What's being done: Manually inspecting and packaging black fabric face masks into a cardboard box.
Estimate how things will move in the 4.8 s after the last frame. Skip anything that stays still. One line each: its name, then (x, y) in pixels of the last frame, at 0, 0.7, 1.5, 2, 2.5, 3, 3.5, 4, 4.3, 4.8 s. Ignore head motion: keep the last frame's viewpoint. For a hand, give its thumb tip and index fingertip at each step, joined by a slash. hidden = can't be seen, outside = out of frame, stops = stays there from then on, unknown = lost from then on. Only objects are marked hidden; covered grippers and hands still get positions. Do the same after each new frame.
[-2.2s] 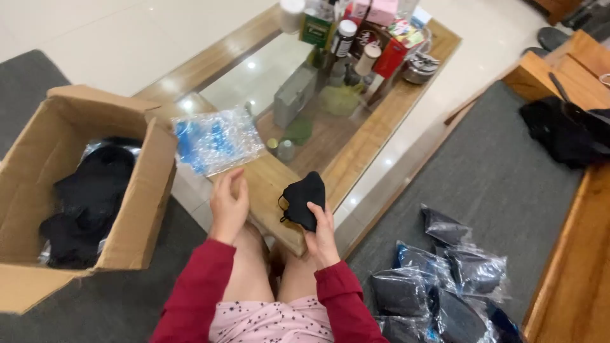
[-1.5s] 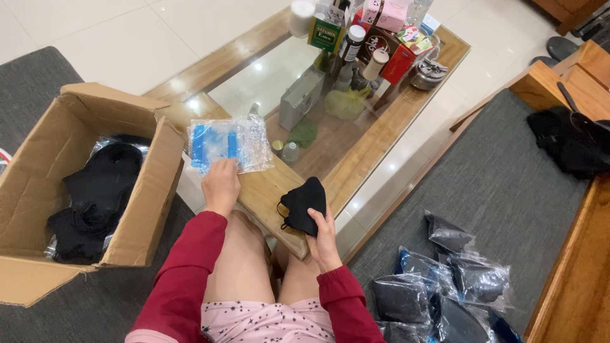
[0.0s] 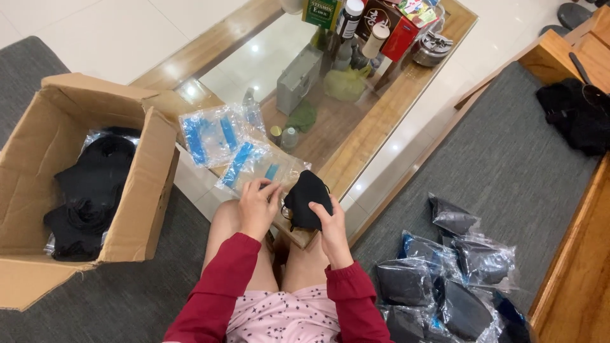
small stack of black face masks: (308, 200) (307, 208) (306, 212) (307, 195) (286, 227) (286, 210) (298, 210) (305, 213) (310, 214) (414, 226)
clear plastic bag with blue print: (259, 170) (288, 165) (283, 184) (300, 192) (285, 229) (285, 215) (298, 210) (302, 213) (305, 214) (420, 225)
left hand: (281, 190)/(280, 188) (301, 201)/(303, 197) (288, 212)/(277, 184) (299, 219)/(303, 206) (273, 230)/(284, 213) (263, 208)/(280, 200) (291, 232)/(288, 181) (291, 223)/(290, 206) (293, 217)/(290, 214) (290, 216)/(288, 192)
right hand: (309, 203)/(316, 193) (313, 200)/(313, 199) (320, 202)/(313, 200) (320, 204)/(316, 187) (296, 235)/(291, 209) (292, 235)/(301, 206) (304, 232)/(310, 200) (307, 231)/(310, 207) (307, 229)/(311, 208) (414, 236)/(430, 222)

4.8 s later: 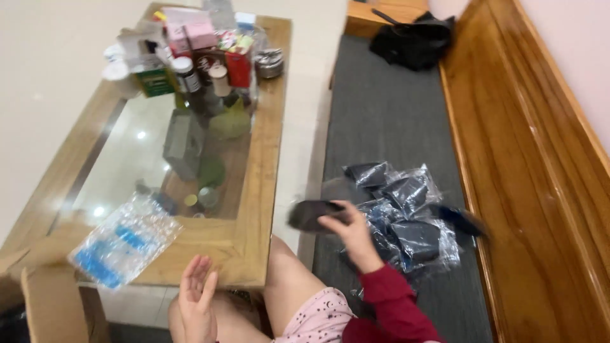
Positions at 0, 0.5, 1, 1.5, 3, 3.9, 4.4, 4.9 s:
small stack of black face masks: (316, 215) (436, 225) (432, 237) (387, 244) stops
clear plastic bag with blue print: (319, 212) (443, 223) (435, 237) (387, 244) stops
left hand: (215, 280)/(201, 259) (215, 280)/(213, 266) (209, 283)/(208, 270) (82, 333)/(67, 320) outside outside outside outside
right hand: (324, 222)/(329, 202) (446, 223)/(450, 223) (440, 228)/(453, 225) (400, 215)/(415, 202) (196, 303)/(186, 301) (198, 301)/(186, 301) (199, 299)/(188, 299) (197, 299)/(189, 297)

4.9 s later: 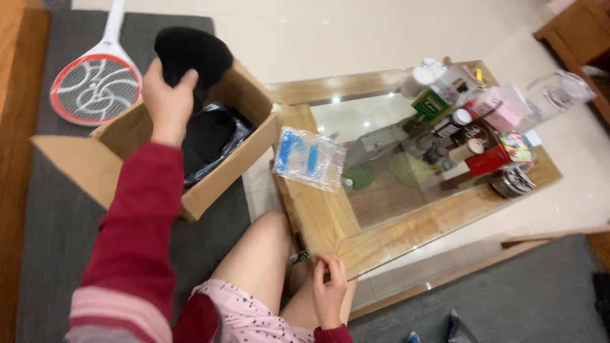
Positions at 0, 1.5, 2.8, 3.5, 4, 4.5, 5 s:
thick stack of black face masks: (193, 59) (343, 252) (377, 249) (336, 241) (336, 242) (334, 242) (331, 241)
left hand: (190, 76)/(177, 62) (331, 262)/(354, 246) (341, 273)/(334, 243) (334, 255)/(335, 247) (332, 254)/(333, 247) (331, 254)/(332, 245) (332, 259)/(334, 250)
right hand: (318, 265)/(317, 257) (343, 276)/(356, 254) (369, 262)/(380, 256) (349, 262)/(374, 248) (352, 263)/(372, 250) (350, 264)/(368, 250) (355, 264)/(362, 259)

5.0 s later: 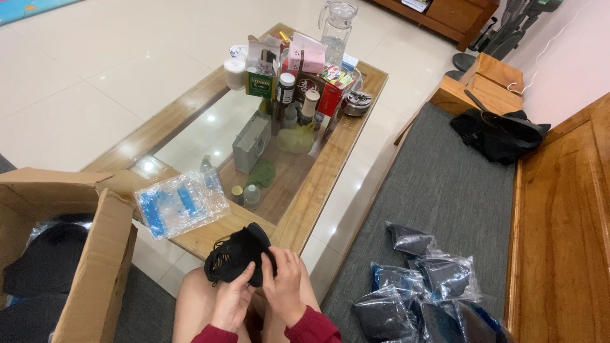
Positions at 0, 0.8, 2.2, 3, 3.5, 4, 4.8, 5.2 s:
thick stack of black face masks: (235, 257) (214, 260) (225, 262) (204, 259) (213, 259) (220, 259) (227, 258) (229, 259)
black fabric face mask: (252, 246) (274, 234) (284, 228) (284, 228) hidden hidden hidden hidden
black fabric face mask: hidden hidden (245, 246) (269, 234) (273, 237) (274, 236) (280, 232) (280, 232)
left hand: (251, 268)/(250, 259) (222, 269)/(219, 257) (241, 271)/(239, 260) (213, 268)/(210, 256) (221, 269)/(219, 258) (228, 270)/(225, 258) (239, 271)/(235, 259) (241, 271)/(236, 259)
right hand: (264, 260)/(266, 251) (283, 241)/(295, 225) (251, 267)/(253, 260) (284, 238)/(285, 236) (283, 244)/(291, 227) (281, 247)/(286, 233) (253, 263)/(260, 237) (255, 262)/(259, 239)

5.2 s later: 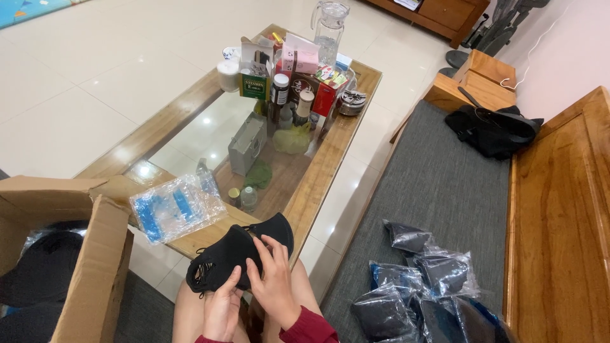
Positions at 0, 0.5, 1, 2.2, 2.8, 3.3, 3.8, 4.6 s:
thick stack of black face masks: (224, 261) (220, 262) (216, 267) (195, 261) (209, 243) (214, 243) (218, 251) (224, 252)
black fabric face mask: hidden (238, 247) (237, 248) (267, 238) (266, 227) stops
left hand: (236, 273)/(231, 261) (234, 272)/(231, 261) (231, 272)/(231, 260) (205, 266)/(195, 255) (216, 255)/(215, 241) (220, 255)/(223, 244) (237, 247)/(225, 250) (244, 254)/(232, 252)
right hand: (250, 263)/(253, 240) (249, 267)/(248, 256) (257, 256)/(257, 250) (265, 259)/(270, 239) (257, 254)/(264, 231) (263, 245)/(266, 228) (256, 249)/(254, 228) (246, 256)/(261, 254)

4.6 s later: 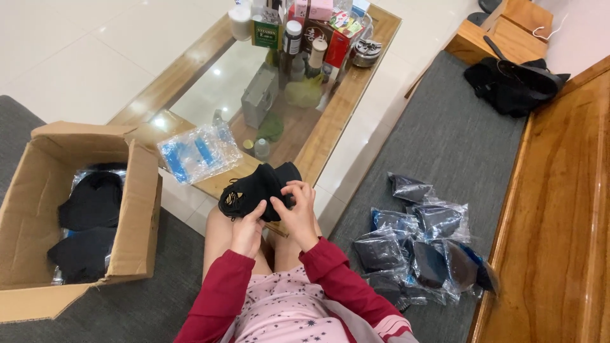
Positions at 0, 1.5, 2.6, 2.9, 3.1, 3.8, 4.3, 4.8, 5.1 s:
thick stack of black face masks: (252, 194) (229, 193) (249, 193) (249, 193) (247, 192) (245, 194) (233, 196) (225, 196) (232, 195)
black fabric face mask: (269, 185) (281, 185) (284, 178) (283, 173) (283, 173) (283, 173) (283, 173) hidden hidden
black fabric face mask: hidden hidden hidden hidden hidden (261, 181) (251, 182) (279, 188) (279, 187)
left hand: (268, 196)/(257, 195) (241, 191)/(231, 191) (254, 203)/(254, 195) (254, 203)/(253, 195) (254, 203)/(254, 194) (256, 203)/(257, 196) (252, 188)/(238, 194) (239, 194)/(226, 198) (244, 191)/(230, 199)
right hand: (270, 198)/(282, 197) (288, 195)/(298, 180) (288, 194)/(290, 181) (284, 185)/(282, 176) (271, 189)/(272, 174) (268, 196)/(270, 190) (276, 191)/(273, 186) (291, 191)/(294, 187) (288, 194)/(297, 178)

